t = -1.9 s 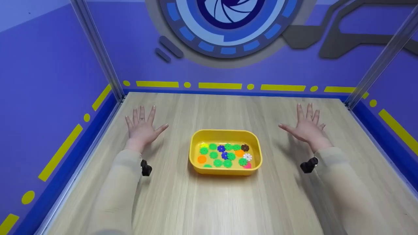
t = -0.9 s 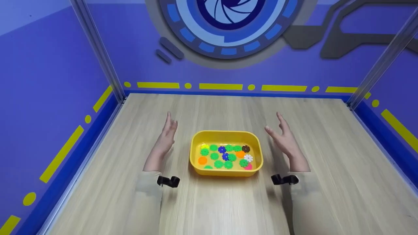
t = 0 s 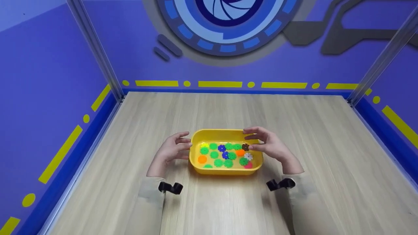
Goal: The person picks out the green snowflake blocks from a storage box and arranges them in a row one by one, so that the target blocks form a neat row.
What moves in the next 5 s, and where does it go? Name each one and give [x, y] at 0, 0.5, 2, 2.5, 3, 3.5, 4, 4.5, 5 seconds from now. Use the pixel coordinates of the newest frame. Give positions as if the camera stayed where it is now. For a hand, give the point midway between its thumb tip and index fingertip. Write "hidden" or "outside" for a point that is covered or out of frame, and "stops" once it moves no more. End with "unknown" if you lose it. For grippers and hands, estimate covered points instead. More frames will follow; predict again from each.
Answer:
green snowflake block: [244, 161] [244, 161] hidden [247, 149] [260, 135] [266, 134] [264, 142] stops
right hand: [248, 141] [242, 152] [243, 161] [250, 150] [264, 135] [270, 134] [268, 142] stops

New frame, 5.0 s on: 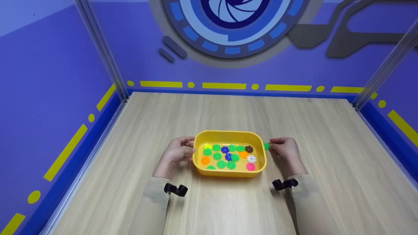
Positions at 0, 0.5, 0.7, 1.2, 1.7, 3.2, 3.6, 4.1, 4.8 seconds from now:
green snowflake block: [240, 149] [240, 149] [240, 149] [240, 149] [240, 149] [240, 148] [241, 145] [249, 143] [263, 138]
right hand: [271, 145] [273, 142] [272, 138] [266, 135] [252, 139] [242, 148] [245, 144] [255, 143] [267, 138]

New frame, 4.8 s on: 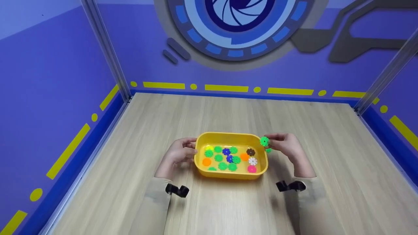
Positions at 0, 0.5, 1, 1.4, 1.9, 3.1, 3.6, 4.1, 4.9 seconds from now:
green snowflake block: [265, 141] [272, 141] [274, 145] [275, 149] stops
right hand: [269, 141] [275, 141] [279, 146] [280, 148] [280, 149] [283, 144] [281, 139] [274, 137] [258, 141]

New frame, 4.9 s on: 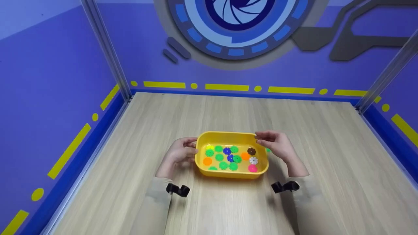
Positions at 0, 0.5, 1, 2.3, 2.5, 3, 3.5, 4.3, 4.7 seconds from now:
green snowflake block: [237, 159] [237, 159] [237, 159] [239, 159] [239, 158] [245, 153] [252, 150] [262, 146] [268, 143]
right hand: [259, 140] [246, 145] [239, 151] [239, 161] [241, 160] [248, 155] [256, 150] [265, 146] [270, 143]

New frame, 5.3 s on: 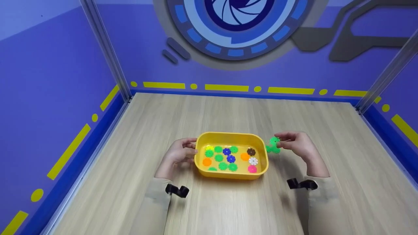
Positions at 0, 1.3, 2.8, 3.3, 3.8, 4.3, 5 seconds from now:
green snowflake block: [275, 142] [284, 145] [284, 150] stops
right hand: [277, 142] [288, 145] [291, 147] [291, 146] [291, 143] [289, 139] [279, 137]

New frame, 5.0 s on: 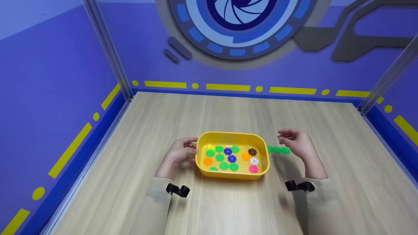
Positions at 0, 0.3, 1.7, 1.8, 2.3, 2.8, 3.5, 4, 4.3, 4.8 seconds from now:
green snowflake block: [235, 149] [235, 149] [235, 149] [235, 149] [236, 153] [237, 153] [239, 153] [242, 152] [246, 151] [252, 149]
right hand: [281, 138] [274, 138] [238, 149] [238, 150] [239, 154] [238, 155] [239, 157] [242, 155] [248, 152] [253, 149]

